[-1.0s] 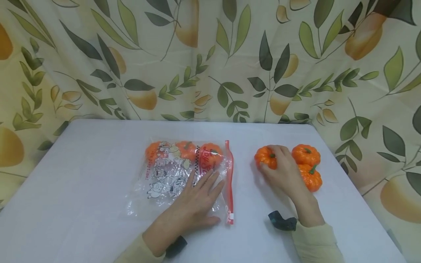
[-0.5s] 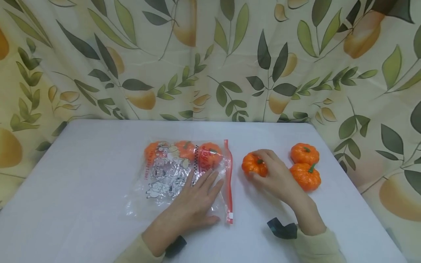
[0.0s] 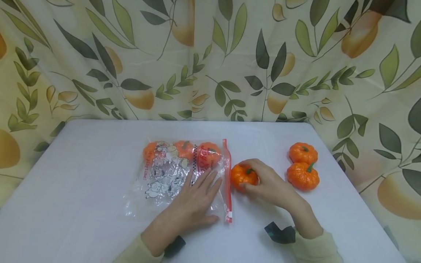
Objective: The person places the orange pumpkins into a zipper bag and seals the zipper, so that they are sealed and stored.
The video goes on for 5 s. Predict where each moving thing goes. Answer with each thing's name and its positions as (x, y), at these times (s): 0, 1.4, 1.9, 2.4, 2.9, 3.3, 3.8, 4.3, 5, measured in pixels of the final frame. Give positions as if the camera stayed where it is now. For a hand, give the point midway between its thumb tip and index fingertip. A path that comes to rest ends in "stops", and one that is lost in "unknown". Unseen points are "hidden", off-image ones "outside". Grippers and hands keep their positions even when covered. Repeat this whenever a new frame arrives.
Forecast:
small orange pumpkin: (244, 178) (229, 186) (223, 188) (219, 191) (217, 191) (214, 191) stops
right hand: (247, 175) (239, 180) (238, 182) (235, 184) (236, 188) (240, 185) (264, 169) (282, 162) (304, 161)

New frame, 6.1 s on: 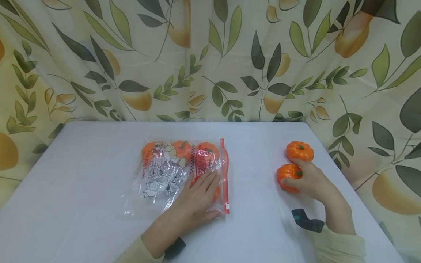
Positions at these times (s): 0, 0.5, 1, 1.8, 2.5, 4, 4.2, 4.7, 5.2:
small orange pumpkin: (290, 177) (286, 176) (272, 175) (247, 180) (235, 185) (218, 187) (216, 187) (213, 188) (210, 188)
right hand: (293, 171) (288, 174) (275, 172) (252, 177) (241, 184) (233, 181) (232, 181) (231, 183) (231, 185)

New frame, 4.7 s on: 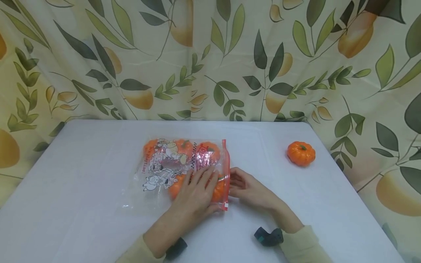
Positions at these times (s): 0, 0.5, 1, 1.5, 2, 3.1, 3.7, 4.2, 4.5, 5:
small orange pumpkin: (214, 188) (210, 188) (203, 185) (194, 182) stops
small orange pumpkin: (301, 153) (301, 153) (301, 153) (301, 153) (301, 153) (301, 153) (297, 153) (296, 155) (295, 154) (289, 153)
right hand: (232, 183) (232, 185) (230, 187) (250, 171) (270, 158) (312, 140) (314, 144) (310, 143) (305, 146) (294, 147)

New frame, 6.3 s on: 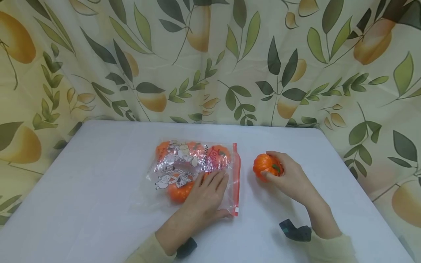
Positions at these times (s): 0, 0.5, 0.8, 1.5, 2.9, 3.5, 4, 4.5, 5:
small orange pumpkin: (267, 167) (257, 175) (251, 181) (244, 187) (229, 186) (225, 187) (220, 186) (215, 185) (216, 185)
right hand: (272, 163) (260, 173) (254, 179) (254, 183) (247, 187) (245, 186) (243, 188) (242, 190) (243, 186)

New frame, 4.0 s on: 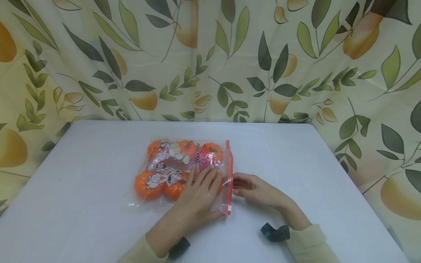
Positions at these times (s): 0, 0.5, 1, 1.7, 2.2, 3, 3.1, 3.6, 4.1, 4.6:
left hand: (231, 192) (227, 189) (231, 192) (235, 192) (236, 195) (236, 203) (235, 203) (234, 206) (236, 211) (236, 211)
right hand: (235, 185) (234, 188) (236, 183) (239, 175) (235, 174) (234, 176) (234, 175) (234, 175) (238, 174) (237, 162)

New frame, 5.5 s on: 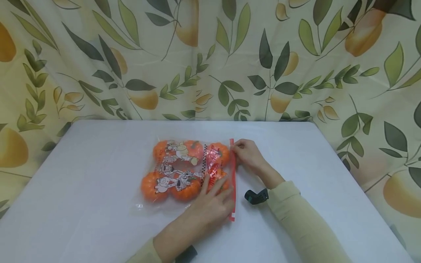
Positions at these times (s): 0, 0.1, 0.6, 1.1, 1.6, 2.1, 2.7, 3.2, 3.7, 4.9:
left hand: (238, 213) (238, 213) (240, 214) (239, 210) (240, 210) (239, 208) (239, 200) (239, 204) (240, 202) (238, 208)
right hand: (239, 147) (239, 147) (240, 147) (242, 146) (243, 157) (246, 181) (240, 186) (240, 189) stops

